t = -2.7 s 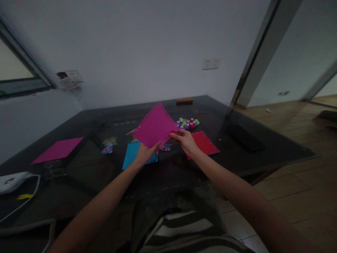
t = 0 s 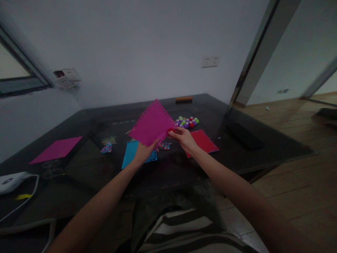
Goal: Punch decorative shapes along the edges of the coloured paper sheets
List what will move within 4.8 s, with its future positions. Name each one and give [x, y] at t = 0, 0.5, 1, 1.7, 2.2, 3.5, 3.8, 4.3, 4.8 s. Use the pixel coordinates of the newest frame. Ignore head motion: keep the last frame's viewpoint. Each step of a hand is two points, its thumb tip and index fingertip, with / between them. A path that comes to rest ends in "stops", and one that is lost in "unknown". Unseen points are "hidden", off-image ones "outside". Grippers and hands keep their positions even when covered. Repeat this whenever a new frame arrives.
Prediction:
magenta paper sheet with punched edges: [153, 124] [151, 124] [147, 140] [144, 172] [144, 172] [145, 179] stops
small red craft punch: [171, 131] [171, 130] [170, 130] [167, 141] [168, 143] [169, 146] stops
right hand: [169, 133]/[171, 130] [169, 133]/[171, 129] [168, 139]/[169, 127] [169, 153]/[168, 144] [170, 153]/[167, 145] [171, 156]/[169, 150] stops

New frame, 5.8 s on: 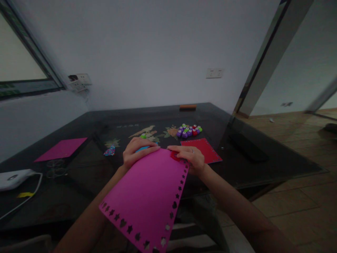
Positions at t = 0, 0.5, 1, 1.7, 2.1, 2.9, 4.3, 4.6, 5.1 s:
magenta paper sheet with punched edges: [149, 188] [149, 190] [153, 185] [158, 161] [136, 121] [145, 124] [159, 169] [157, 169] [160, 166]
small red craft punch: [175, 155] [176, 156] [177, 151] [184, 145] [180, 135] stops
left hand: [149, 155]/[159, 149] [150, 155]/[160, 148] [150, 154]/[158, 147] [145, 147]/[151, 143] [150, 137]/[149, 137] [155, 140]/[154, 140] [155, 148]/[163, 144] [154, 147]/[162, 144] [144, 135]/[145, 127]
right hand: [175, 165]/[175, 160] [176, 164]/[176, 159] [177, 161]/[177, 154] [175, 149]/[176, 138] [175, 142]/[179, 132] [181, 135]/[180, 133] [178, 147]/[178, 150] [178, 152]/[177, 153] [176, 152]/[175, 153]

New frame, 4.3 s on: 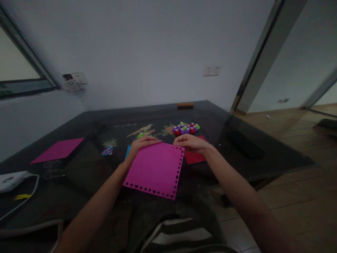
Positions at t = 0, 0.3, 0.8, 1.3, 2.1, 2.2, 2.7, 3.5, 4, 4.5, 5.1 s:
magenta paper sheet with punched edges: [156, 167] [155, 167] [158, 164] [154, 173] [153, 174] [153, 174] [153, 173] [154, 175] [163, 189] [163, 187] [164, 169]
left hand: [152, 147]/[160, 143] [151, 146]/[159, 143] [141, 134]/[142, 126] [162, 151]/[159, 159] [162, 153]/[160, 156] [162, 153]/[160, 156] [160, 154]/[160, 156] [159, 151]/[159, 153] [161, 150]/[163, 150] [162, 149]/[164, 149] [153, 139]/[156, 141]
right hand: [175, 145]/[175, 148] [175, 150]/[175, 151] [173, 150]/[172, 151] [165, 153]/[164, 154] [163, 153]/[163, 155] [163, 153]/[163, 155] [164, 153]/[164, 155] [166, 153]/[165, 155] [170, 164]/[172, 166] [170, 163]/[172, 165] [171, 147]/[172, 150]

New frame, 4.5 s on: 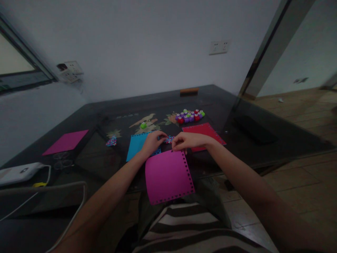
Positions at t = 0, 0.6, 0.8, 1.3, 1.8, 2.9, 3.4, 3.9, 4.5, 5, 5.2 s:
magenta paper sheet with punched edges: [167, 175] [168, 157] [168, 148] [170, 141] [162, 122] [166, 127] [171, 126] [205, 124] [203, 134] stops
left hand: [165, 138]/[167, 138] [155, 128]/[159, 129] [152, 131]/[159, 125] [158, 137]/[166, 129] [155, 127]/[155, 132] [159, 129]/[159, 133] [158, 128]/[160, 138] [183, 135]/[185, 134] [192, 144]/[191, 137] [194, 147]/[192, 138] [193, 148]/[192, 139]
right hand: [174, 152]/[176, 153] [174, 135]/[176, 138] [176, 130]/[178, 133] [179, 125]/[179, 127] [180, 117]/[178, 127] [179, 121]/[180, 122] [183, 119]/[186, 116] [213, 118]/[214, 111] [213, 129]/[212, 121] stops

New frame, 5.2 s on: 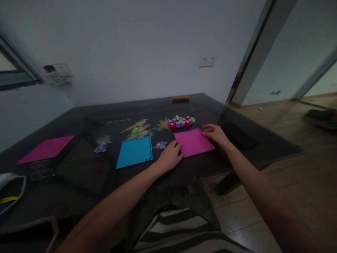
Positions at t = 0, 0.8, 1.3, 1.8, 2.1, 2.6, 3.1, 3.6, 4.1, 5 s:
left hand: [184, 153]/[183, 144] [184, 153]/[183, 144] [184, 153]/[183, 144] [194, 157]/[196, 150] [200, 155]/[201, 151] [198, 152]/[200, 152] [198, 152]/[201, 152] [198, 153]/[201, 151] [179, 134]/[178, 126] [178, 132]/[177, 123]
right hand: [202, 134]/[202, 128] [202, 135]/[202, 133] [202, 135]/[202, 133] [197, 131]/[196, 128] [187, 130]/[185, 131] [188, 131]/[186, 132] [188, 131]/[185, 132] [188, 131]/[186, 131] [204, 127]/[202, 127] [202, 127]/[200, 128]

